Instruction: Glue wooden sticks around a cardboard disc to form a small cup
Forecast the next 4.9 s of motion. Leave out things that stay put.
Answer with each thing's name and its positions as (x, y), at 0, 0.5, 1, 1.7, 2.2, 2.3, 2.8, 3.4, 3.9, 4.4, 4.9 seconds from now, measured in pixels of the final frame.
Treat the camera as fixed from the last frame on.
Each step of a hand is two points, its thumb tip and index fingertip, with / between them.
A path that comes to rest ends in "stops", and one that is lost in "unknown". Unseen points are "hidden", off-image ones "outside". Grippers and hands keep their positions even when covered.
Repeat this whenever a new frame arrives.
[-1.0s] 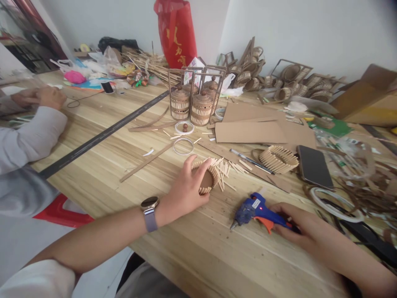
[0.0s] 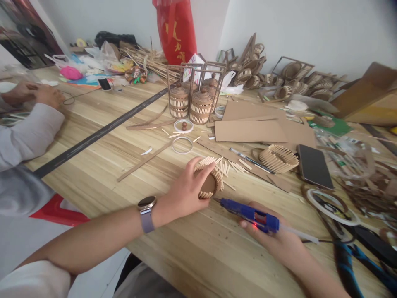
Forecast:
blue hot glue gun: (250, 215) (248, 213) (307, 187) (289, 203) (250, 215) (248, 214) (246, 214) (245, 214) (245, 214) (247, 214) (256, 227)
right hand: (239, 220)/(243, 219) (240, 219)/(241, 218) (290, 196)/(284, 191) (279, 209)/(268, 212) (242, 220)/(241, 217) (240, 220)/(240, 216) (237, 219)/(239, 218) (237, 218)/(242, 222) (238, 218)/(242, 223) (238, 217)/(244, 221) (257, 222)/(256, 233)

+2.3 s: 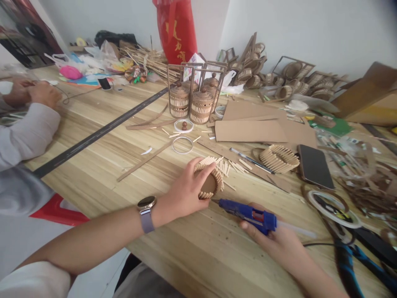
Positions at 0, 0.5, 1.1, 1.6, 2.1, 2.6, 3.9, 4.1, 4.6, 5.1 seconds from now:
blue hot glue gun: (248, 214) (246, 214) (245, 214) (245, 214) (247, 214) (257, 228) stops
right hand: (241, 220)/(240, 217) (238, 219)/(240, 218) (238, 218)/(242, 222) (238, 218)/(243, 223) (238, 217)/(244, 221) (257, 223)/(256, 233) (230, 191)/(229, 196) (236, 194)/(229, 194) (246, 189)/(244, 197) (229, 192)/(226, 192)

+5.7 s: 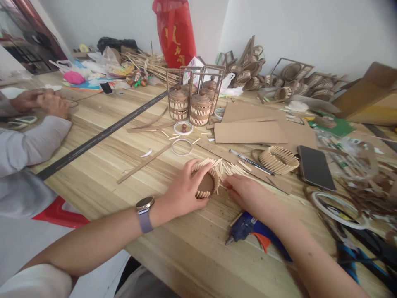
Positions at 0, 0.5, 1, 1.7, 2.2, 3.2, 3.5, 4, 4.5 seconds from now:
blue hot glue gun: (254, 228) (254, 228) (254, 228) (254, 228) (254, 228) (254, 228) (254, 228) (257, 224) (282, 214)
short wooden stick: hidden (229, 197) (238, 196) (214, 201) hidden hidden hidden hidden hidden
right hand: (232, 188)/(227, 191) (238, 197)/(230, 197) (239, 196)/(237, 199) (219, 197)/(214, 201) (217, 194)/(216, 201) (233, 187)/(229, 181) (259, 217)/(264, 219) (276, 246)/(274, 241) (271, 231)/(270, 228)

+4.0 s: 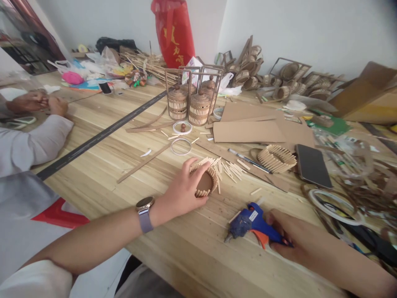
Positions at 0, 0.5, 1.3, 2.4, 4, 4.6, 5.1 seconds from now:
blue hot glue gun: (256, 222) (280, 212) (244, 212) (241, 212) (240, 239) stops
short wooden stick: hidden hidden hidden hidden (224, 194) (226, 191) (217, 201)
left hand: (204, 195)/(209, 164) (204, 195)/(210, 163) (204, 195)/(211, 163) (204, 195)/(211, 164) (203, 193)/(209, 161) (203, 193)/(209, 161) (207, 201)/(215, 170)
right hand: (275, 243)/(273, 238) (269, 228)/(268, 226) (236, 216)/(236, 215) (233, 215)/(236, 218) (227, 191)/(220, 195) (232, 193)/(226, 194) (223, 197)/(219, 203)

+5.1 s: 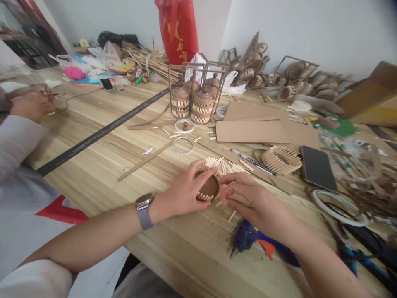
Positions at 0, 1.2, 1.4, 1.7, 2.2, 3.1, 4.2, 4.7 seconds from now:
blue hot glue gun: (252, 237) (252, 237) (252, 237) (252, 237) (252, 237) (252, 237) (255, 230) (254, 223)
right hand: (226, 198)/(222, 204) (216, 195)/(212, 197) (217, 195)/(213, 196) (217, 195)/(214, 197) (216, 194)/(215, 197) (216, 194)/(214, 198) (266, 234)/(276, 238) unknown

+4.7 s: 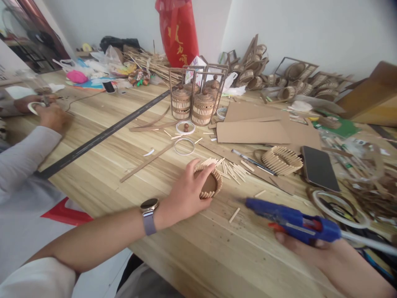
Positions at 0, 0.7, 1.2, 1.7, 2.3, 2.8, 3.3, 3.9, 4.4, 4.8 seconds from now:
blue hot glue gun: (255, 224) (253, 216) (249, 215) (249, 215) (248, 215) (248, 215) (249, 216) (274, 215) (269, 242) (258, 255)

